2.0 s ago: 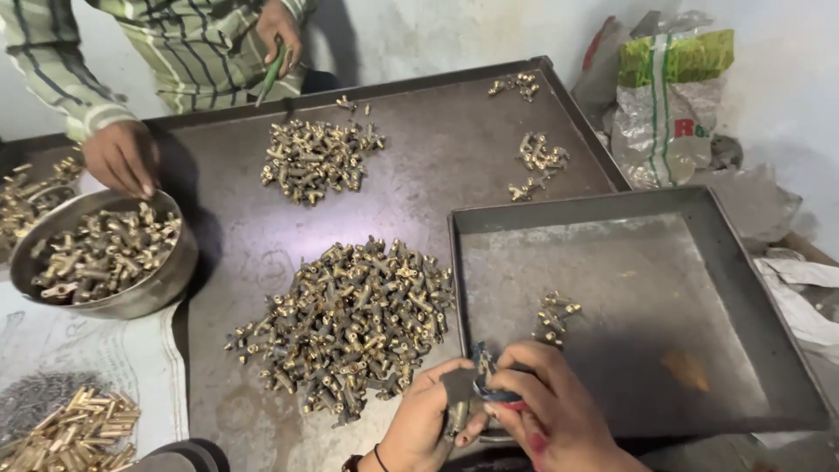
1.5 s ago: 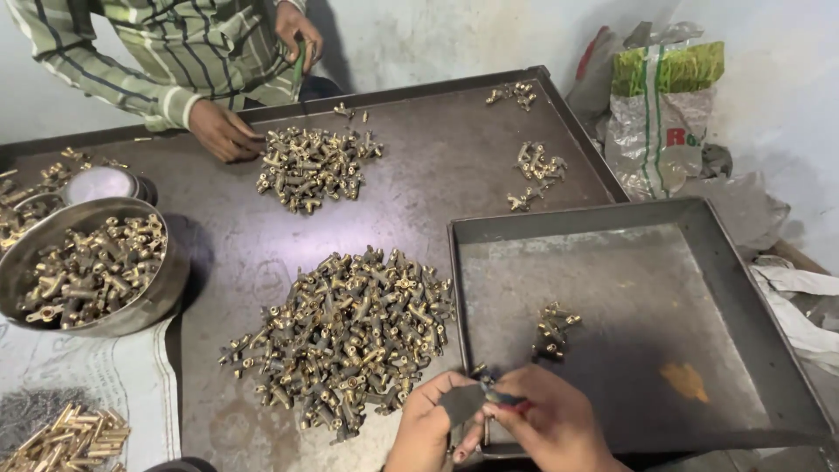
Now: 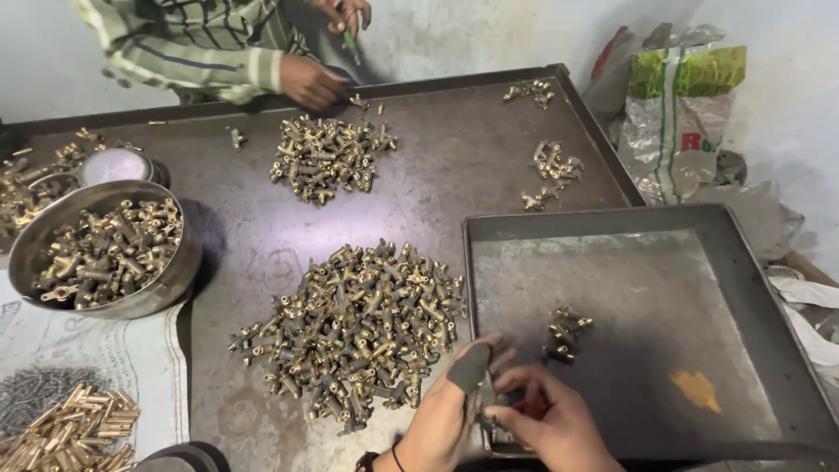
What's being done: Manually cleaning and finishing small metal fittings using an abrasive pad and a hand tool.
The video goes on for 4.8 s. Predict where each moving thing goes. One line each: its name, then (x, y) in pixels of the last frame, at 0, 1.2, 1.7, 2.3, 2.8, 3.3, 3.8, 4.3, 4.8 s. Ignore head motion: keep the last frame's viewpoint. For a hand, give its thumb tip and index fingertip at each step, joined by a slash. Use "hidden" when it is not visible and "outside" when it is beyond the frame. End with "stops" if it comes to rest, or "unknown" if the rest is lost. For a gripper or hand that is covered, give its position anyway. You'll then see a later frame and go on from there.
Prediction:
red-handled pliers: (530, 405) (607, 424) (582, 404) (539, 392) (545, 408) (487, 362) (558, 373) (551, 417) (559, 396)
small brass T-fitting: hidden hidden (545, 358) (532, 373) (548, 386) (434, 359) (512, 387) (486, 441) (496, 423)
left hand: (479, 364)/(498, 343) (555, 350)/(552, 345) (553, 368)/(563, 358) (555, 306)/(584, 303) (534, 360)/(552, 341) (438, 338)/(449, 334) (506, 389)/(512, 370) (500, 411)/(502, 418) (494, 385)/(507, 377)
right hand: (498, 412)/(506, 383) (600, 433)/(591, 403) (575, 425)/(565, 404) (518, 421)/(521, 418) (529, 427)/(531, 432) (491, 380)/(495, 369) (529, 382)/(525, 375) (528, 425)/(530, 409) (530, 405)/(516, 394)

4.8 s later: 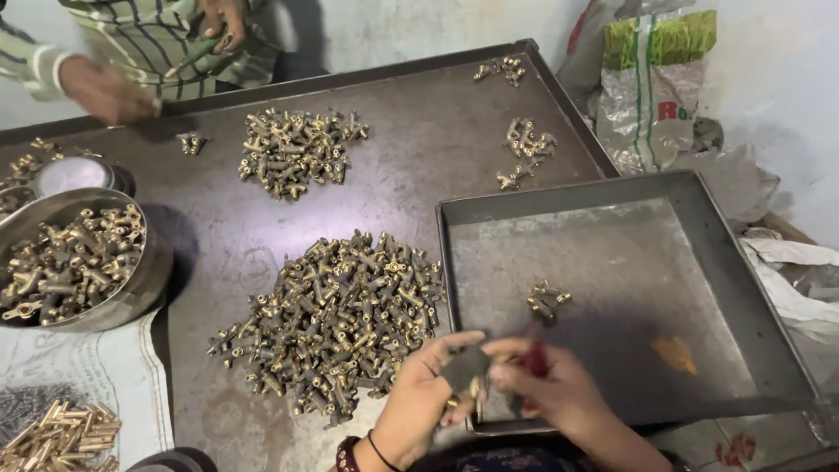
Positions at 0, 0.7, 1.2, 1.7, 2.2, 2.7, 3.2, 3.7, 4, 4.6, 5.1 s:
red-handled pliers: (534, 362) (524, 392) (528, 364) (562, 307) (543, 308) (508, 335) (509, 358) (512, 412) (510, 394) (506, 366) (485, 376)
small brass T-fitting: (472, 392) (462, 378) (470, 368) hidden hidden hidden hidden hidden hidden hidden hidden
small brass T-fitting: hidden hidden hidden hidden hidden hidden (471, 327) (494, 381) (469, 373) (426, 359) (395, 350)
left hand: (468, 356)/(482, 347) (450, 351)/(462, 331) (471, 373)/(478, 346) (357, 282)/(360, 251) (476, 348)/(494, 327) (479, 345)/(490, 322) (451, 324)/(468, 317) (503, 310)/(526, 299) (535, 326)/(564, 338) (464, 356)/(468, 347) (394, 307)/(410, 301)
right hand: (506, 373)/(493, 364) (488, 396)/(495, 382) (494, 376)/(491, 366) (561, 315)/(565, 292) (550, 317)/(554, 305) (497, 346)/(510, 330) (510, 379)/(502, 351) (488, 405)/(486, 398) (501, 388)/(506, 384) (513, 383)/(511, 368) (487, 394)/(481, 368)

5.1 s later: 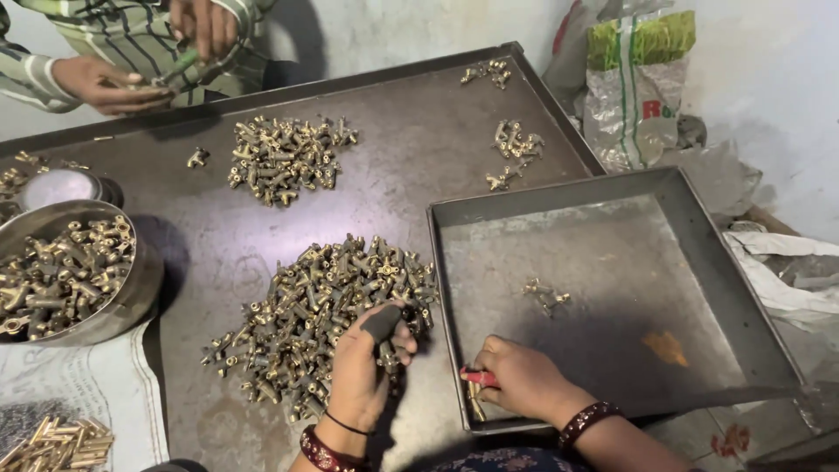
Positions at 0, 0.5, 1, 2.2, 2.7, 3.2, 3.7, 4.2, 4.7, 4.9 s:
red-handled pliers: (480, 378) (486, 377) (498, 356) (527, 359) (526, 399) (530, 394) (569, 349) (519, 375) (510, 382) (531, 365)
small brass T-fitting: (388, 355) hidden hidden hidden (444, 404) (441, 413) (449, 346) (450, 394) (461, 381) (470, 354)
left hand: (385, 312)/(402, 305) (430, 352)/(448, 336) (456, 374)/(471, 363) (473, 372)/(481, 362) (454, 362)/(468, 363) (459, 369)/(467, 372) (438, 352)/(447, 340) (461, 368)/(474, 354) (456, 352)/(479, 338) (467, 370)/(479, 341)
right hand: (482, 395)/(475, 369) (497, 392)/(492, 373) (493, 367)/(491, 352) (502, 374)/(508, 350) (488, 384)/(482, 365) (488, 391)/(487, 367) (531, 347)/(528, 345) (487, 394)/(482, 385) (476, 394)/(488, 380) (492, 379)/(493, 370)

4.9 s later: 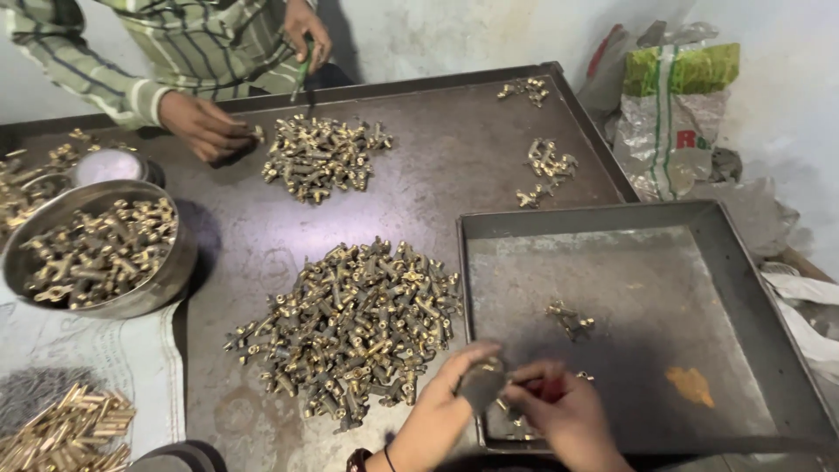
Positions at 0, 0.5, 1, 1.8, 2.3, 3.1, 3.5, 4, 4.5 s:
red-handled pliers: (551, 387) (626, 360) (587, 368) (518, 390) (482, 385) (542, 393) (516, 379) (513, 364) (551, 364)
small brass T-fitting: (583, 378) (583, 378) (565, 364) (477, 337) (472, 365) (543, 369) (530, 370) (515, 370) (500, 371)
left hand: (488, 385)/(501, 356) (331, 318)/(329, 288) (476, 358)/(489, 337) (469, 347)/(491, 337) (454, 308)/(489, 299) (523, 339)/(535, 331) (477, 377)/(485, 356) (437, 374)/(461, 351) (490, 383)/(497, 365)
right hand: (509, 397)/(511, 388) (590, 350)/(588, 340) (572, 383)/(580, 366) (512, 417)/(501, 382) (482, 404)/(485, 386) (523, 399)/(530, 398) (521, 392)/(522, 383) (503, 380)/(508, 372) (523, 375)/(518, 369)

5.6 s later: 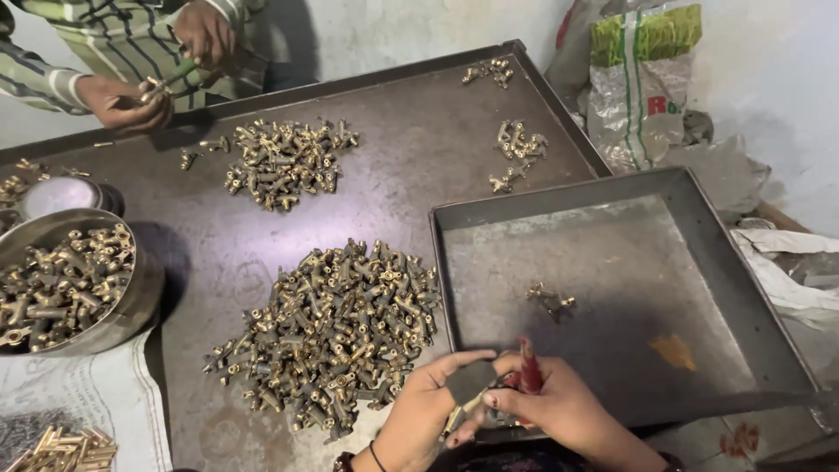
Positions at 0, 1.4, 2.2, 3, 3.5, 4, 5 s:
red-handled pliers: (528, 371) (582, 298) (522, 348) (527, 353) (531, 356) (482, 393) (515, 392)
small brass T-fitting: (561, 307) (559, 301) (462, 352) (482, 399) (510, 353) (428, 354) (439, 406)
left hand: (472, 374)/(490, 358) (336, 311)/(322, 268) (443, 340)/(458, 329) (502, 326)/(531, 331) (511, 322)/(529, 294) (426, 362)/(438, 346) (458, 366)/(470, 365)
right hand: (494, 395)/(488, 389) (572, 300)/(578, 286) (498, 376)/(497, 355) (477, 442)/(484, 443) (505, 375)/(520, 382) (487, 402)/(483, 389) (491, 370)/(495, 349)

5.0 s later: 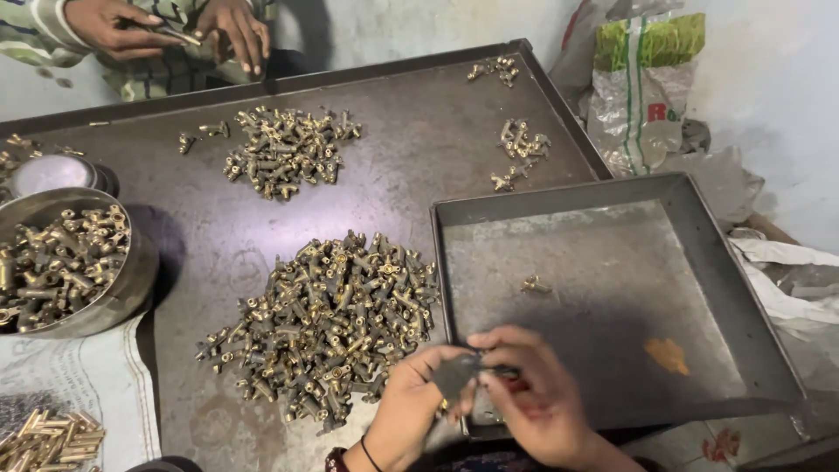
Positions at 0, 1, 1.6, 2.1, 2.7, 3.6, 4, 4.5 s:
red-handled pliers: (522, 393) (527, 388) (516, 383) (556, 318) (504, 333) (466, 358) (479, 362) (518, 369)
small brass T-fitting: (446, 404) (458, 401) (459, 373) hidden hidden hidden hidden hidden
small brass T-fitting: (535, 285) (535, 285) (535, 285) (535, 285) (463, 337) (440, 342) (454, 329) (513, 352)
left hand: (463, 365)/(474, 365) (467, 374)/(481, 360) (469, 379)/(475, 349) (354, 285)/(349, 252) (437, 327)/(456, 313) (452, 329)/(459, 315) (465, 271)/(493, 266) (497, 323)/(510, 313)
right hand: (498, 370)/(503, 350) (489, 397)/(481, 386) (489, 389)/(498, 375) (532, 326)/(538, 311) (477, 362)/(484, 312) (474, 380)/(477, 357) (462, 383)/(478, 376) (500, 389)/(505, 381)

